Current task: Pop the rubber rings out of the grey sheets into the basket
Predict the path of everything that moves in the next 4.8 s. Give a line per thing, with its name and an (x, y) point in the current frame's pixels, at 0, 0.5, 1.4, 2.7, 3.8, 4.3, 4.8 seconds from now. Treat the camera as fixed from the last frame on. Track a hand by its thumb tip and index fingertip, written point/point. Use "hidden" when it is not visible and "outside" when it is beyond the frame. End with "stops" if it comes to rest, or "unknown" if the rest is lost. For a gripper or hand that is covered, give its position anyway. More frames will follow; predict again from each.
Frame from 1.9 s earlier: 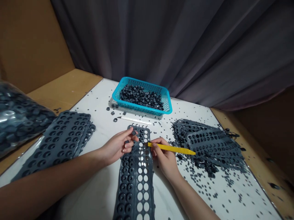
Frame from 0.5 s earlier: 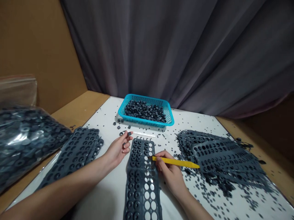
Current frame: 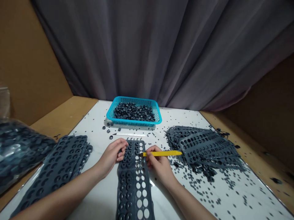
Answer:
yellow craft knife: (162, 153) (161, 151) (157, 151) (162, 150) (158, 152) (156, 150) (161, 149)
grey perforated rubber sheet: (134, 180) (134, 184) (134, 189) (135, 187) stops
left hand: (127, 142)/(127, 146) (136, 159)/(139, 156) (140, 154)/(139, 159) (137, 154)/(141, 150) (139, 154)/(141, 152) (138, 147)/(138, 149) (137, 145)/(139, 147)

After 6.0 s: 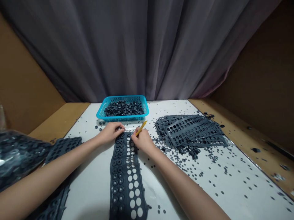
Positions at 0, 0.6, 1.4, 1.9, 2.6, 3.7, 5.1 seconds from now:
yellow craft knife: (141, 128) (143, 128) (144, 130) (148, 128) (142, 128) (144, 128) (147, 127)
grey perforated rubber sheet: (126, 170) (125, 170) (128, 170) (127, 174) (126, 172) (128, 168) (128, 176)
handful of black rubber rings: hidden hidden hidden hidden hidden (128, 125) (134, 140)
left hand: (125, 129)/(125, 130) (117, 124)/(118, 126) (148, 112)/(151, 109) (128, 132)/(128, 132) (129, 134)/(128, 138) (128, 119)/(132, 127) (130, 130)/(141, 132)
right hand: (135, 135)/(135, 136) (135, 134)/(135, 136) (136, 135)/(136, 136) (137, 130)/(138, 131) (136, 132)/(136, 133) stops

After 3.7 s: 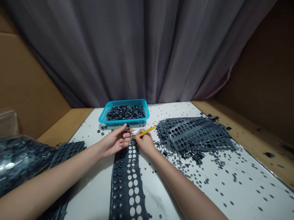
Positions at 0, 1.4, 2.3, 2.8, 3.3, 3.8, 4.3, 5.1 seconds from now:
yellow craft knife: (145, 132) (148, 131) (146, 135) (150, 147) (145, 195) stops
grey perforated rubber sheet: (127, 173) (127, 181) (124, 178) (122, 187) hidden hidden hidden hidden
handful of black rubber rings: (127, 129) (133, 144) hidden hidden hidden hidden hidden hidden
left hand: (127, 123)/(131, 131) (130, 134)/(141, 136) (121, 136)/(119, 137) (121, 138)/(120, 140) outside outside outside outside
right hand: (137, 135)/(138, 137) (137, 137)/(138, 138) (137, 132)/(136, 132) (144, 138)/(140, 136) outside outside outside outside

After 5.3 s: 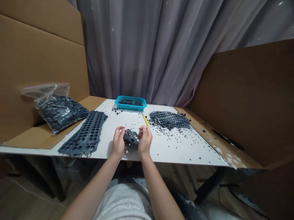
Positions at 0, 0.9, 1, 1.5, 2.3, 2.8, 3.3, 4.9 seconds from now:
grey perforated rubber sheet: (131, 138) (127, 133) (126, 135) (123, 135) (123, 134) (126, 132) (126, 135) (127, 137)
left hand: (125, 129)/(124, 129) (141, 120)/(141, 120) (138, 122)/(138, 122) (135, 123)/(134, 126) (134, 120)/(135, 125) (132, 119)/(129, 124) (131, 122)/(130, 126) (139, 129)/(135, 131)
right hand: (145, 126)/(141, 130) (149, 120)/(149, 125) (137, 125)/(141, 128) (133, 125)/(134, 129) (133, 122)/(134, 129) (147, 116)/(147, 120) (136, 123)/(137, 126) (142, 121)/(144, 126)

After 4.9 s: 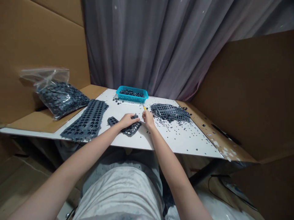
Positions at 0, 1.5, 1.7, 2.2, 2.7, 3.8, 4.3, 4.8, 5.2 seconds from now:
grey perforated rubber sheet: (127, 125) (127, 123) (127, 123) (128, 125) (128, 123) (126, 119) (127, 121) (127, 120) (130, 120)
left hand: (139, 119)/(136, 121) (137, 119)/(135, 120) (136, 120)/(134, 121) (137, 119)/(135, 120) (135, 112)/(132, 116) (126, 106)/(125, 111) (127, 111)/(126, 112) (127, 111)/(127, 112) (135, 110)/(136, 108)
right hand: (143, 111)/(144, 116) (136, 115)/(137, 120) (134, 117)/(135, 120) (136, 115)/(138, 120) (139, 111)/(141, 117) (146, 108)/(144, 112) unknown

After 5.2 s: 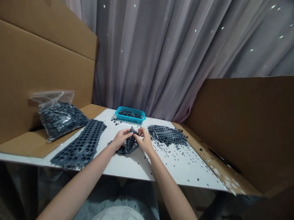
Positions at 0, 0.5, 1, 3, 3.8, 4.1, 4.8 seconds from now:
grey perforated rubber sheet: (128, 144) (127, 149) (128, 143) (122, 137) (125, 138) (125, 138) (129, 145)
left hand: (134, 133)/(135, 131) (136, 136)/(133, 139) (135, 131)/(134, 133) (121, 123)/(122, 126) (122, 126)/(123, 126) (121, 126)/(123, 127) (136, 140)/(135, 139)
right hand: (136, 135)/(137, 132) (135, 138)/(135, 140) (137, 132)/(135, 134) (138, 138)/(138, 137) (143, 134)/(140, 132) (144, 133)/(141, 132) (141, 131)/(145, 139)

